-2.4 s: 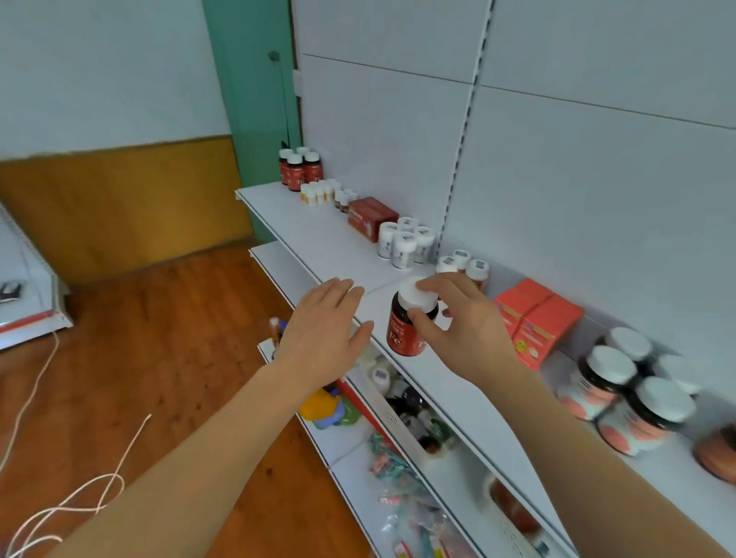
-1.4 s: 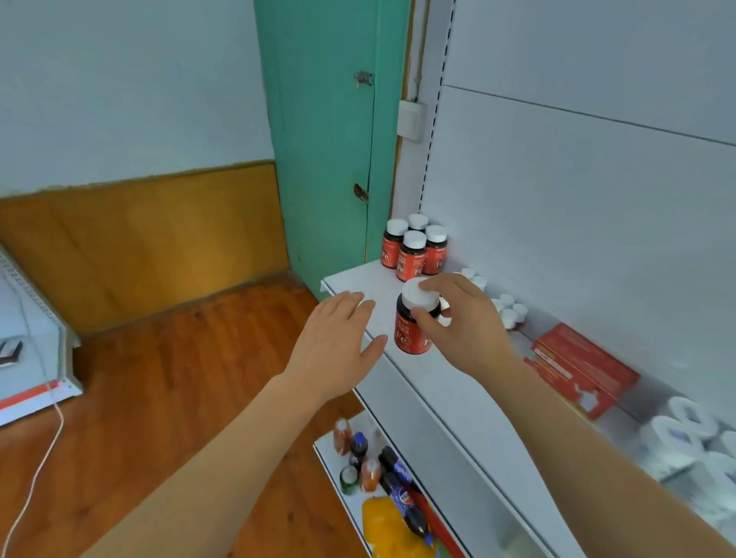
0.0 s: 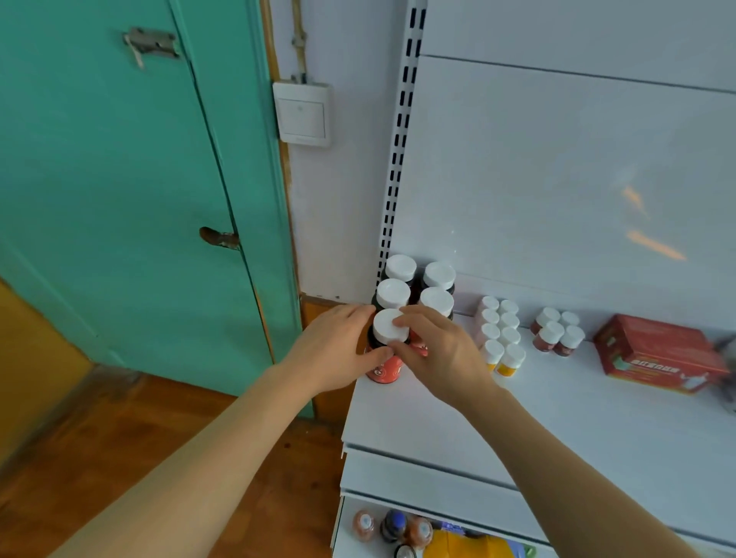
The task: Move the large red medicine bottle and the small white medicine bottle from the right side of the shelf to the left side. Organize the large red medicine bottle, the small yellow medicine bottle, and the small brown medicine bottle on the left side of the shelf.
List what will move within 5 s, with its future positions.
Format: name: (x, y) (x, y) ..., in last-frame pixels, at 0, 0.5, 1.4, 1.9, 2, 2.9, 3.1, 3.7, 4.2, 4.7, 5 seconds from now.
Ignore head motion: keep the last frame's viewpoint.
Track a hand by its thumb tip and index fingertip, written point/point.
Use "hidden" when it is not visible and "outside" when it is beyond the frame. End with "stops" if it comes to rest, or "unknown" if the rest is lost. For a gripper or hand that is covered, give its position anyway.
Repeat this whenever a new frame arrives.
left hand: (399, 346)/(387, 310) (393, 292)/(379, 267) (404, 291)/(401, 259) (412, 313)/(403, 260) (409, 349)/(408, 278) (434, 335)/(425, 255) (493, 340)/(496, 275) (496, 356)/(490, 325) (495, 355)/(494, 324) (513, 365)/(498, 310) (499, 358)/(497, 312)
right hand: (394, 340)/(399, 322) (429, 317)/(433, 297) (435, 325)/(441, 277) (430, 333)/(439, 281) (432, 334)/(438, 293) (461, 332)/(472, 295) (496, 343)/(510, 302) (510, 365)/(515, 329) (511, 363)/(514, 325) (507, 368)/(523, 311) (507, 367)/(513, 315)

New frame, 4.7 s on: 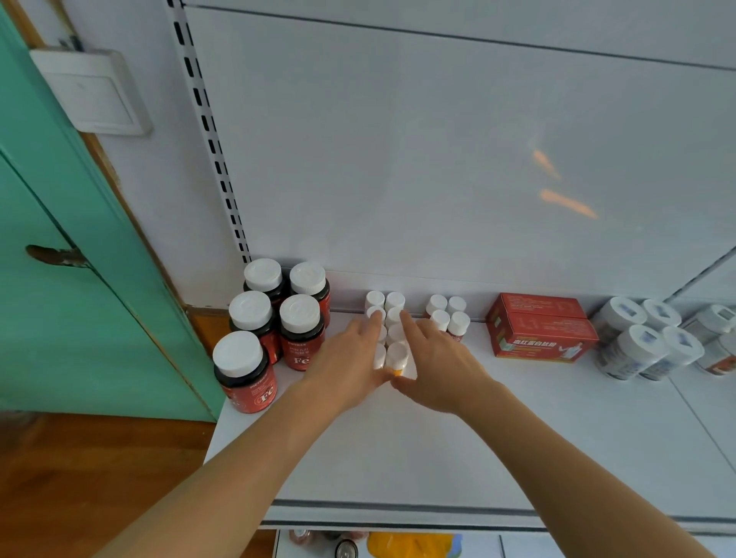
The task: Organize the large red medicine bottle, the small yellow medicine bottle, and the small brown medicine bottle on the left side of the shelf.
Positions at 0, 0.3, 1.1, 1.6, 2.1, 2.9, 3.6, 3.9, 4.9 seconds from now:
left hand: (396, 366)/(378, 307) (384, 360)/(381, 308) (382, 358)/(380, 306) (379, 360)/(382, 309) (381, 368)/(379, 297) (388, 369)/(380, 295) (441, 327)/(433, 296) (436, 322)/(433, 305) (486, 313)/(484, 282)
right hand: (390, 371)/(404, 305) (392, 368)/(398, 309) (391, 359)/(399, 311) (393, 361)/(398, 313) (391, 375)/(394, 300) (390, 372)/(397, 295) (470, 328)/(474, 300) (464, 332)/(467, 314) (524, 324)/(526, 293)

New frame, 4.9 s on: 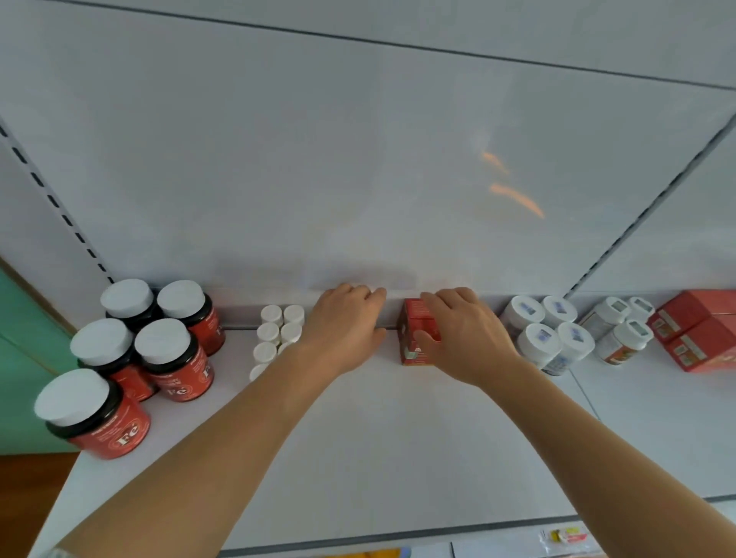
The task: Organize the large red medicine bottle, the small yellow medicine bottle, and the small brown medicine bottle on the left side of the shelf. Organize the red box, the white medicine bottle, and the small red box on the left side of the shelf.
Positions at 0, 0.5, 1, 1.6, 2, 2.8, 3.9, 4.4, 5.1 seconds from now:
pair of long dark red medicine boxes: (435, 330) (451, 331) (449, 331) (451, 331) (464, 331) (464, 331) (457, 332) (449, 331) (451, 331)
left hand: (382, 323)/(382, 289) (441, 338)/(425, 302) (438, 343)/(418, 313) (440, 344)/(421, 311) (520, 325)/(489, 295) (550, 355)/(529, 305) (433, 348)/(418, 304) (427, 344)/(415, 316) (521, 328)/(486, 288)
right hand: (420, 331)/(426, 298) (472, 348)/(473, 309) (471, 346)/(472, 311) (472, 344)/(474, 311) (548, 331)/(551, 301) (563, 355)/(561, 302) (487, 352)/(496, 328) (482, 351)/(495, 331) (552, 332)/(552, 309)

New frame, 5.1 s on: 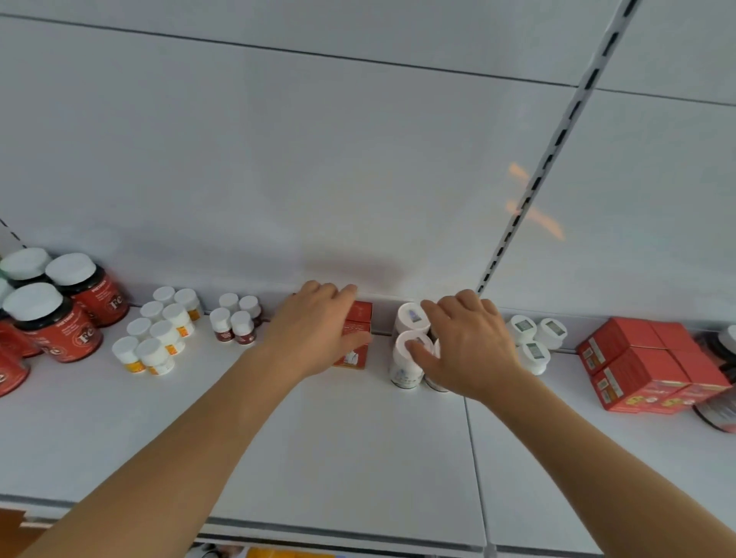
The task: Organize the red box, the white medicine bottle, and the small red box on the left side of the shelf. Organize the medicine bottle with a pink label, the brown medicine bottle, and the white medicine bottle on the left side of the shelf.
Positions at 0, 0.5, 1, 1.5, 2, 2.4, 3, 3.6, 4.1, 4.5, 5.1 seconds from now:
left hand: (374, 330)/(354, 287) (418, 365)/(415, 314) (433, 366)/(417, 309) (551, 368)/(532, 318) (543, 368)/(527, 326) (543, 369)/(527, 326) (686, 373)/(655, 311) (670, 387)/(637, 324) (672, 383)/(640, 322) (671, 382)/(640, 320) (678, 390)/(642, 319)
right hand: (412, 339)/(430, 317) (446, 373)/(455, 316) (456, 369)/(471, 316) (563, 366)/(567, 327) (569, 372)/(562, 346) (566, 372)/(564, 348) (702, 359)/(698, 317) (686, 387)/(686, 346) (685, 387)/(685, 338) (679, 392)/(682, 334) (677, 406)/(687, 342)

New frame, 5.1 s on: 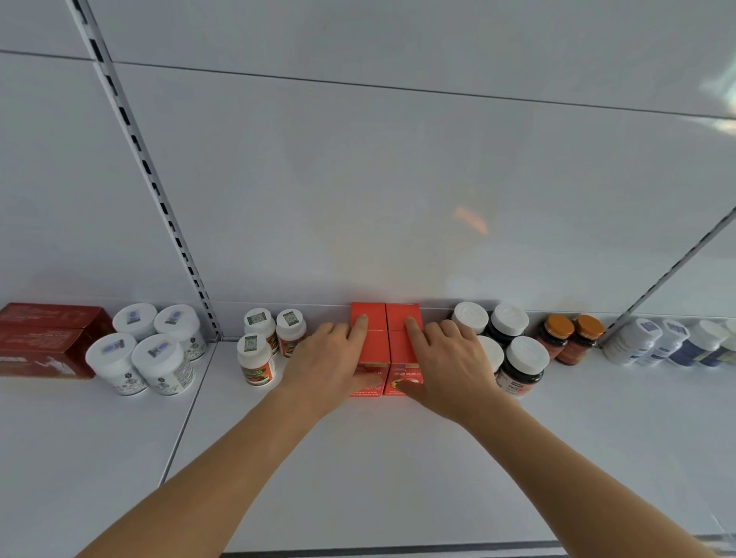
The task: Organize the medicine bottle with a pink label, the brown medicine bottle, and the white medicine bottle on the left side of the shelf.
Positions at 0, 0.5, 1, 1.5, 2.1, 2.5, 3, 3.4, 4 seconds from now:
left hand: (387, 370)/(363, 302) (457, 342)/(427, 287) (500, 381)/(478, 315) (487, 381)/(474, 316) (596, 340)/(568, 313) (572, 334)/(567, 320) (560, 327)/(557, 317) (540, 348)/(549, 334) (543, 342)/(552, 324)
right hand: (398, 387)/(418, 321) (459, 343)/(473, 293) (524, 385)/(522, 305) (517, 381)/(519, 304) (602, 347)/(601, 311) (606, 346)/(605, 325) (601, 348)/(604, 334) (598, 347)/(600, 331) (596, 347)/(596, 332)

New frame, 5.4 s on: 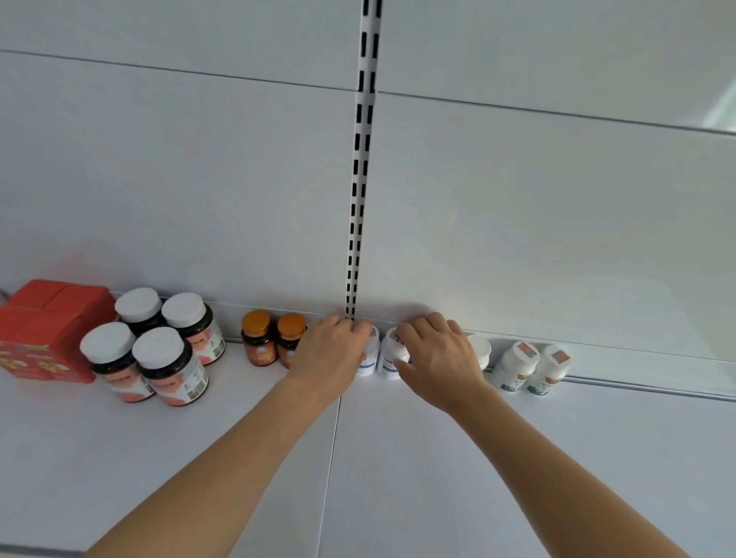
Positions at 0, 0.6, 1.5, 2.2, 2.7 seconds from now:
left hand: (355, 365)/(355, 343) (394, 347)/(390, 324) (412, 373)/(431, 355) (523, 375)/(523, 350) (499, 377)/(517, 362)
right hand: (403, 366)/(409, 345) (445, 354)/(456, 332) (487, 372)/(491, 357) (560, 377)/(564, 351) (556, 385)/(563, 364)

